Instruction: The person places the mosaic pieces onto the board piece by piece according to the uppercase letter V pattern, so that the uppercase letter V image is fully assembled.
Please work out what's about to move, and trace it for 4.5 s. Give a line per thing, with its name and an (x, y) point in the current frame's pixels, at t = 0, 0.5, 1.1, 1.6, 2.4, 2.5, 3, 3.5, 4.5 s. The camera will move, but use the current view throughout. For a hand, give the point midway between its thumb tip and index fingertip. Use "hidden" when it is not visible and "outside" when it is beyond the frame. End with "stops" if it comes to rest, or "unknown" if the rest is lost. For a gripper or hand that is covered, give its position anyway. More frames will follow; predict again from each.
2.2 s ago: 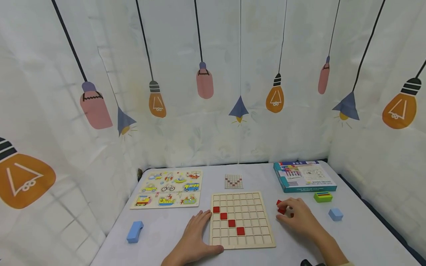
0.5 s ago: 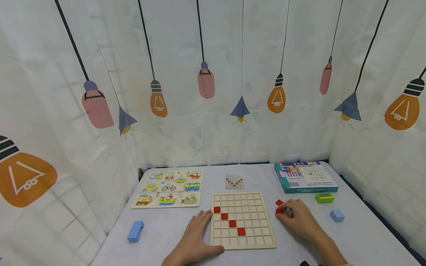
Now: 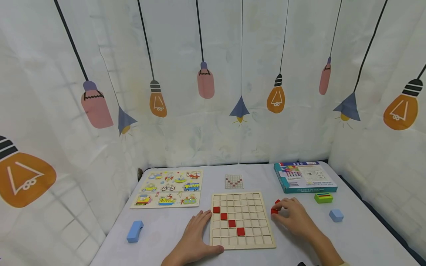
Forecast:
red square mosaic tile: (274, 211) (270, 212) (260, 215) (251, 218) (248, 222) stops
right hand: (267, 216) (263, 215) (251, 218) (241, 223) (238, 227) (238, 227) (240, 224) (248, 216) (274, 213)

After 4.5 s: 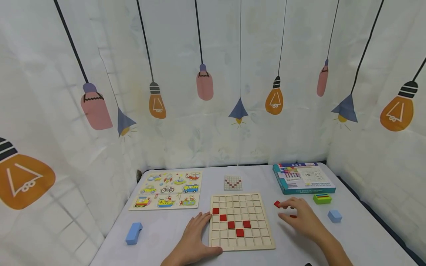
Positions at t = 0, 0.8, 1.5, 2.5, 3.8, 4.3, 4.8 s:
red square mosaic tile: (294, 216) (294, 216) (294, 218) (289, 215) (261, 208) (253, 210) (252, 211)
right hand: (273, 214) (283, 218) (285, 221) (281, 220) (252, 211) (245, 214) (243, 219)

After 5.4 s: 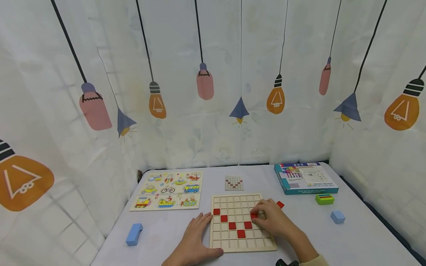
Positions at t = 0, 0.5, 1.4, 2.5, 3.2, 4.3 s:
red square mosaic tile: (280, 205) (280, 205) (280, 205) (280, 204) (279, 205) (265, 207)
right hand: (245, 221) (248, 216) (266, 204) (274, 207) (273, 209) (258, 210)

